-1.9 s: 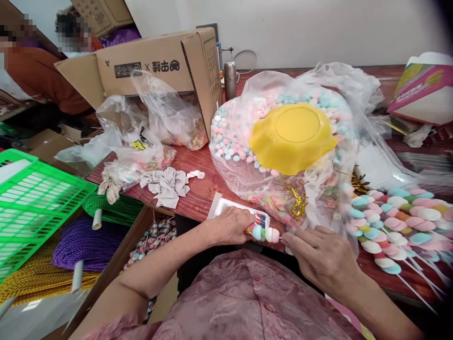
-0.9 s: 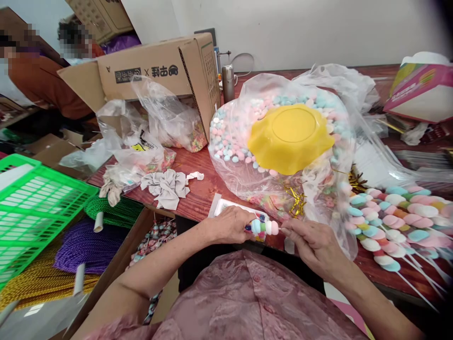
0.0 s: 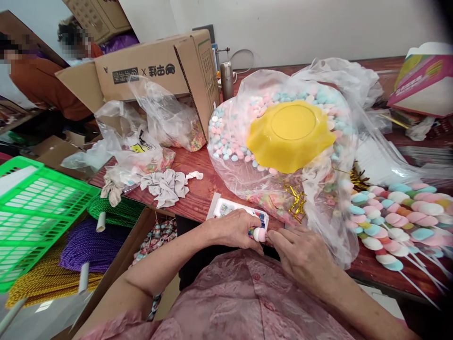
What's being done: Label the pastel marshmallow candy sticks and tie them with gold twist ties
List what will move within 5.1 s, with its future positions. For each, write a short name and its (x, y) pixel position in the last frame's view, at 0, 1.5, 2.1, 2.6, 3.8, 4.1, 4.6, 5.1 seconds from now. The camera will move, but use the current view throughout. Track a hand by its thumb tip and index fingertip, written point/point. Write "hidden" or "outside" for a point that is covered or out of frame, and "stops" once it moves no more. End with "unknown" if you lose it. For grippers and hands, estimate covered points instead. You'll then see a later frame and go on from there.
pastel marshmallow candy stick: (255, 233) (250, 215) (244, 218) (239, 218) (245, 225) (241, 222) (239, 223) (242, 231)
printed clear candy wrapper: (252, 232) (245, 215) (242, 218) (241, 218) (247, 225) (241, 222) (239, 223) (243, 231)
left hand: (264, 254)/(257, 242) (245, 224)/(249, 215) (239, 219)/(238, 217) (245, 222)/(239, 218) (255, 231)/(246, 228) (247, 230)/(244, 221) (249, 237)/(239, 230) (255, 238)/(249, 233)
right hand: (280, 238)/(270, 242) (288, 219)/(270, 218) (273, 224)/(267, 231) (269, 219)/(261, 223) (274, 231)/(265, 238) (277, 224)/(270, 230) (277, 230)/(266, 233) (260, 230)/(256, 240)

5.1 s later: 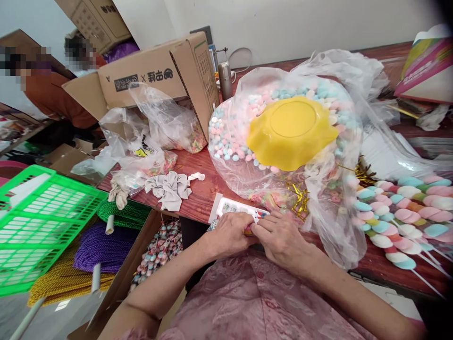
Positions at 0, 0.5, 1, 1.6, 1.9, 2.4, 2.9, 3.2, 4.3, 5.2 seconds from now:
pastel marshmallow candy stick: (244, 230) (243, 240) (260, 227) (263, 232) (245, 239) (254, 237) (257, 247) (238, 243) (248, 232) (242, 249)
printed clear candy wrapper: (245, 230) (243, 240) (260, 227) (263, 232) (245, 239) (254, 237) (257, 247) (238, 243) (248, 232) (240, 249)
gold twist tie: hidden hidden hidden hidden hidden hidden hidden (297, 207) (257, 210) (266, 233)
left hand: (257, 238)/(251, 233) (262, 230)/(254, 235) (263, 210)/(264, 221) (264, 211)/(269, 222) (261, 209)/(260, 226) (271, 232)/(262, 243) (271, 247)/(266, 256) (256, 221)/(251, 235) (258, 209)/(259, 220) (270, 249)/(265, 253)
right hand: (262, 230)/(258, 240) (265, 221)/(266, 232) (268, 212)/(266, 217) (267, 208)/(262, 208) (276, 215)/(257, 211) (272, 229)/(273, 237) (275, 240)/(279, 253) (292, 207)/(288, 209) (262, 211)/(249, 207) (277, 244)/(275, 255)

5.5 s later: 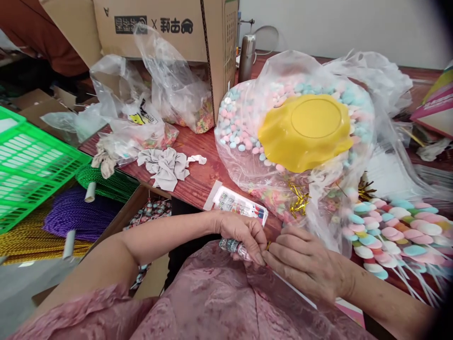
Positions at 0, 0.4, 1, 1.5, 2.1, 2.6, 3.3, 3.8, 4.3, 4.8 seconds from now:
pastel marshmallow candy stick: (236, 248) (229, 239) (282, 242) (249, 212) (167, 233) hidden hidden hidden hidden hidden
printed clear candy wrapper: (234, 248) (227, 238) (282, 242) (249, 212) (167, 233) hidden hidden hidden hidden hidden
gold twist tie: (268, 246) (253, 259) (255, 227) (257, 202) (189, 236) hidden hidden hidden hidden hidden
printed clear candy wrapper: (237, 204) (237, 204) (237, 204) (237, 204) (237, 204) (237, 204) (237, 204) (237, 204) (256, 201) (263, 201)
left hand: (264, 266)/(259, 266) (245, 267)/(238, 257) (273, 201)/(280, 187) (259, 220)/(262, 212) (183, 228)/(190, 234) (201, 159)/(195, 158) (193, 158)/(195, 153) (223, 200)/(229, 189) (234, 200)/(249, 201) (238, 195)/(250, 187)
right hand: (285, 271)/(262, 264) (263, 264)/(260, 266) (253, 210)/(260, 222) (260, 205)/(259, 210) (224, 227)/(223, 222) (226, 244)/(224, 251) (288, 244)/(282, 249) (275, 240)/(269, 240) (398, 229)/(386, 227) (424, 259)/(409, 258)

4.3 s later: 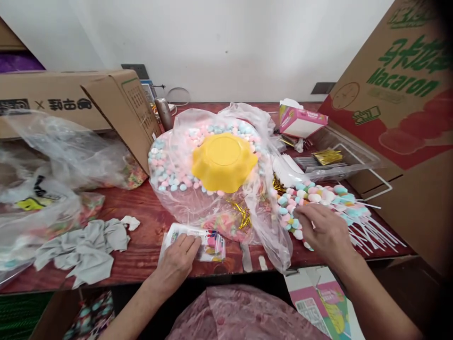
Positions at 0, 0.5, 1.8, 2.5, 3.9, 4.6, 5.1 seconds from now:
pastel marshmallow candy stick: hidden hidden (321, 222) hidden (282, 220) (227, 243) (225, 245)
left hand: (186, 250)/(201, 241) (188, 241)/(196, 228) (195, 244)/(196, 244) (192, 245)/(195, 245) (190, 245)/(195, 249) (200, 243)/(202, 246) (200, 245)/(201, 249)
right hand: (297, 213)/(293, 213) (320, 223)/(316, 226) (357, 246)/(340, 235) unknown

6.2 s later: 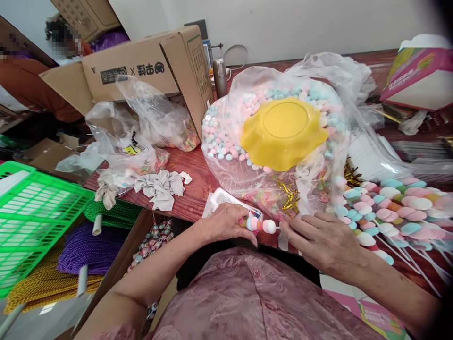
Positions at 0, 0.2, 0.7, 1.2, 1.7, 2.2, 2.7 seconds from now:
pastel marshmallow candy stick: (256, 225) (251, 225) (245, 215) (242, 217) (243, 222) (249, 197) (241, 195)
printed clear candy wrapper: (245, 223) (246, 225) (234, 210) (234, 217) (236, 222) (228, 181) (220, 180)
left hand: (261, 247)/(244, 228) (265, 252)/(250, 230) (231, 218)/(232, 207) (237, 224)/(240, 218) (243, 235)/(256, 217) (227, 198)/(187, 155) (225, 167)/(222, 180)
right hand: (294, 231)/(280, 228) (289, 228)/(275, 230) (276, 222)/(267, 222) (277, 223)/(263, 220) (278, 227)/(263, 225) (271, 218)/(266, 218) (263, 219)/(260, 218)

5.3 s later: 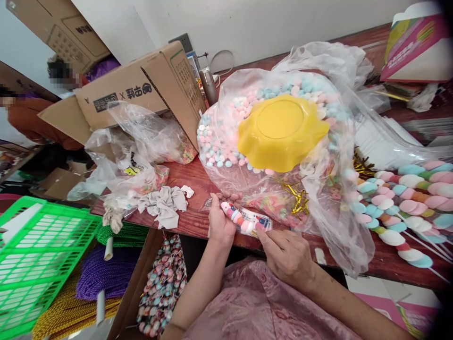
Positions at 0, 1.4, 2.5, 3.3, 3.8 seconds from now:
pastel marshmallow candy stick: (237, 217) (239, 215) (231, 218) (229, 219) (231, 227)
printed clear candy wrapper: (229, 211) (222, 209) (212, 207) (210, 209) (225, 227)
left hand: (213, 192)/(222, 198) (206, 192)/(217, 204) (213, 193)/(221, 204) (221, 206)/(238, 215) (228, 249)/(224, 214)
right hand: (266, 239)/(255, 231) (263, 226)/(262, 238) (257, 231)/(251, 234) (246, 234)/(244, 241) (262, 226)/(252, 227)

